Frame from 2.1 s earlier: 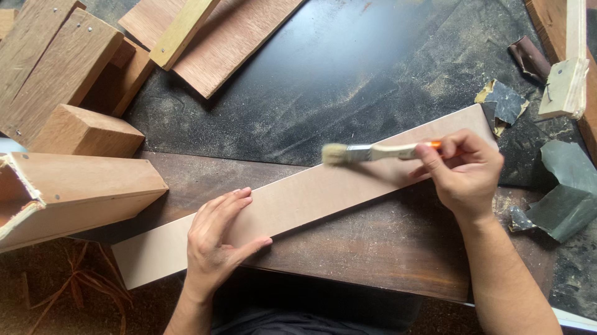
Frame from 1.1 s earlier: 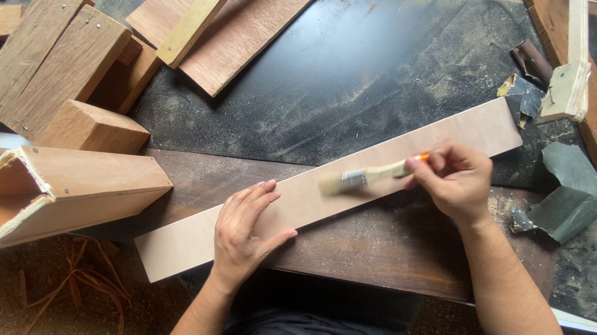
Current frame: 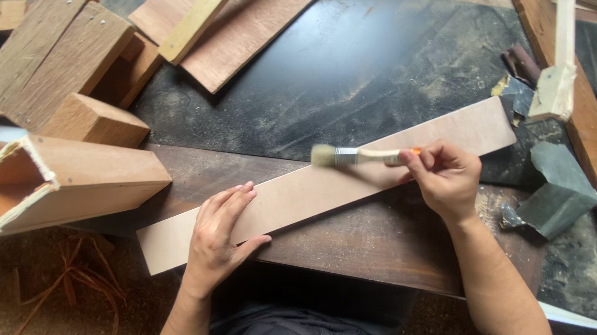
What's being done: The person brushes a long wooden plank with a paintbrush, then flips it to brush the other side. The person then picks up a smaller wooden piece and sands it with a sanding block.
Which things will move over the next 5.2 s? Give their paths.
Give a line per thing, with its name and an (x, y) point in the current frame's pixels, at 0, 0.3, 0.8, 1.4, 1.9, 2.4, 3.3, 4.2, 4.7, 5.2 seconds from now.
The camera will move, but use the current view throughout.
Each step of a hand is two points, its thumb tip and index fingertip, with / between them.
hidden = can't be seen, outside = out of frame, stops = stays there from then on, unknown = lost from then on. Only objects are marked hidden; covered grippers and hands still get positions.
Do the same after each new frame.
long pale wooden plank: (329, 186) (337, 182) (350, 178) (362, 174) (372, 172) (377, 168) (380, 158) (372, 159) (371, 156) (365, 151)
paintbrush with orange-tipped handle: (370, 155) (365, 195) (372, 191) (372, 192) (360, 202) (361, 199) (367, 187) (355, 168) (349, 164) (348, 156)
left hand: (272, 240)/(252, 190) (279, 236)/(258, 192) (294, 233)/(275, 187) (307, 231)/(284, 181) (260, 253)/(231, 202) (267, 248)/(240, 199) (283, 242)/(255, 196) (253, 256)/(219, 214) (263, 254)/(223, 214) (267, 241)/(232, 205)
right hand: (408, 154)/(417, 169) (393, 174)/(414, 183) (406, 169)/(418, 179) (403, 170)/(422, 180) (394, 187)/(411, 201) (395, 182)/(419, 194) (406, 168)/(427, 182) (396, 171)/(411, 178) (391, 170)/(410, 180) (383, 156)/(376, 143)

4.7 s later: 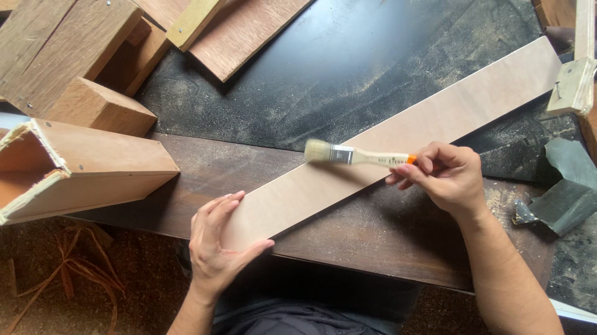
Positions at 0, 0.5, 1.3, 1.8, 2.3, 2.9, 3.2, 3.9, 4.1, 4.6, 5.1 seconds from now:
long pale wooden plank: (390, 149) (386, 143) (390, 130) (395, 136) (387, 135) (380, 133) (378, 135) (368, 141) (364, 146) (345, 151) (333, 150)
paintbrush with orange-tipped handle: (365, 156) (363, 148) (343, 185) (360, 171) (363, 164) (348, 147) (333, 191) (325, 182) (318, 206) (317, 178) (298, 166)
left hand: (273, 242)/(236, 200) (278, 229)/(245, 192) (281, 232)/(245, 190) (281, 232)/(245, 189) (255, 254)/(215, 202) (254, 243)/(215, 208) (254, 250)/(215, 206) (235, 263)/(199, 203) (235, 262)/(200, 204) (230, 265)/(201, 203) (234, 267)/(186, 200)
right hand: (407, 165)/(426, 175) (399, 150)/(393, 136) (377, 167)/(369, 164) (390, 156)/(383, 157) (396, 150)/(388, 147) (388, 140)/(380, 137) (368, 173)/(361, 174) (363, 171)/(355, 171) (350, 192)/(342, 188) (348, 171)/(342, 166) (330, 154)/(321, 149)

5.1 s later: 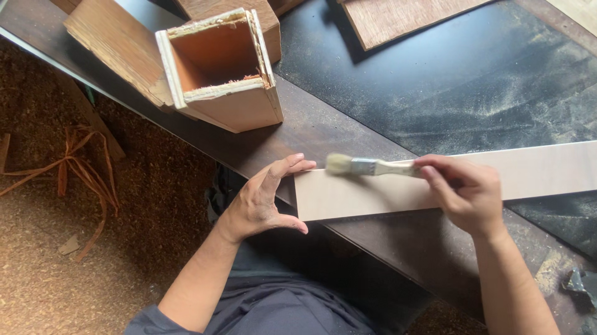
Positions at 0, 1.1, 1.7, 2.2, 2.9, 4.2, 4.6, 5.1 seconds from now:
paintbrush with orange-tipped handle: (387, 167) (357, 212) (405, 179) (400, 174) (399, 187) (359, 183) (366, 192) (378, 207)
right hand: (428, 171)/(421, 162) (398, 208)/(390, 204) (447, 185)/(440, 179) (442, 182)/(436, 174) (448, 192)/(440, 185) (389, 195)/(384, 189) (398, 195)/(392, 191) (410, 200)/(402, 196)

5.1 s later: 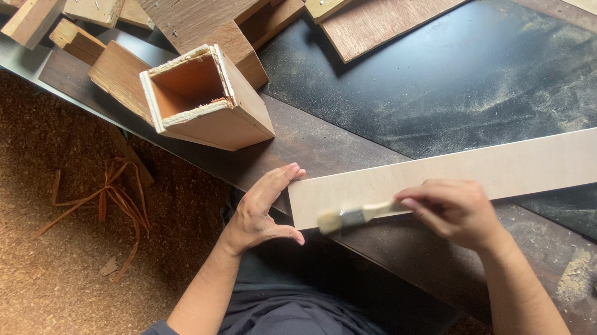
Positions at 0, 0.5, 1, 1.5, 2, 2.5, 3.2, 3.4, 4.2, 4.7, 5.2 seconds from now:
long pale wooden plank: (485, 173) (488, 174) (490, 175) (498, 174) (504, 177) (506, 179) (513, 181) (523, 184) (531, 172) (486, 152) (457, 154)
paintbrush with orange-tipped handle: (375, 212) (378, 188) (353, 189) (383, 181) (386, 191) (391, 194) (418, 178) (406, 193) (397, 208) (380, 200) (371, 206)
left hand: (304, 249)/(297, 166) (305, 245)/(298, 167) (306, 246)/(296, 164) (306, 244)/(295, 159) (318, 252)/(315, 166) (331, 247)/(332, 177) (328, 235)/(332, 189) (326, 232)/(337, 201) (323, 200)/(335, 183) (308, 180)/(315, 177) (290, 237)/(285, 172)
right hand: (406, 203)/(398, 200) (413, 188)/(407, 184) (382, 199)/(378, 195) (417, 188)/(411, 182) (415, 190)/(409, 189) (423, 190)/(416, 189) (454, 176)/(451, 169) (444, 191)/(440, 188) (434, 217)/(433, 206) (414, 206)/(413, 192) (408, 212)/(405, 196)

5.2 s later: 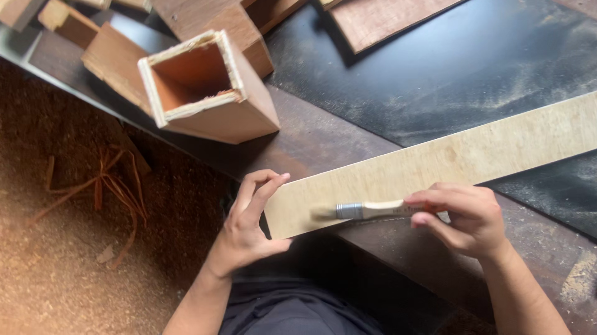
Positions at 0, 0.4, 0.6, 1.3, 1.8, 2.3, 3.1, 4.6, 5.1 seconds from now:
long pale wooden plank: (462, 158) (445, 168) (443, 170) (462, 170) (464, 169) (460, 168) (458, 172) (461, 167) (461, 166)
paintbrush with orange-tipped handle: (373, 209) (341, 209) (328, 229) (351, 216) (372, 212) (333, 247) (390, 207) (372, 210) (414, 194)
left hand: (290, 240)/(285, 174) (296, 250)/(255, 202) (293, 254)/(253, 203) (296, 249)/(261, 188) (293, 242)/(266, 188) (289, 243)/(259, 187) (280, 237)/(256, 183) (280, 230)/(249, 175) (268, 226)/(244, 176)
right hand: (411, 216)/(407, 200) (375, 206)/(372, 193) (363, 230)/(357, 223) (382, 216)/(378, 211) (407, 216)/(403, 209) (366, 250)/(368, 241) (421, 214)/(420, 210) (402, 214)/(402, 212) (445, 208)/(446, 205)

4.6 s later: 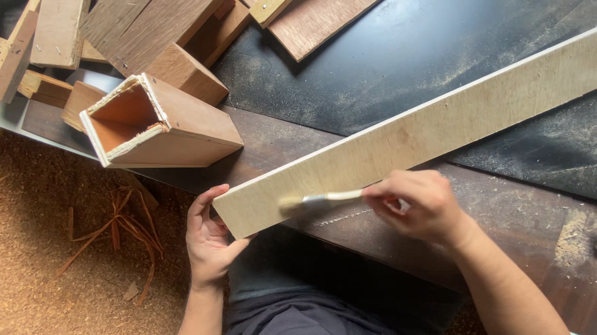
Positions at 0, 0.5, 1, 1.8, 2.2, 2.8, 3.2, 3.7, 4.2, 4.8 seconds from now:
long pale wooden plank: (415, 138) (423, 137) (429, 134) (426, 134) (425, 136) (431, 134) (425, 132) (423, 129) (421, 129) (410, 132)
paintbrush with orange-tipped handle: (340, 197) (372, 174) (426, 148) (377, 191) (416, 166) (361, 192) (435, 142) (445, 132) (419, 147) (474, 144)
left hand: (256, 234)/(214, 187) (247, 233)/(212, 189) (243, 232)/(208, 190) (243, 228)/(206, 182) (242, 232)/(204, 184) (252, 234)/(214, 188) (248, 232)/(214, 185) (233, 221)/(213, 182) (231, 221)/(218, 171) (225, 235)/(225, 167)
right hand: (370, 196)/(369, 194) (405, 181)/(405, 178) (467, 153)/(467, 152) (407, 190)/(408, 191) (459, 157)/(459, 160) (394, 191)/(393, 190) (466, 140)/(467, 139) (482, 132)/(484, 129) (451, 146)/(455, 147) (508, 140)/(514, 138)

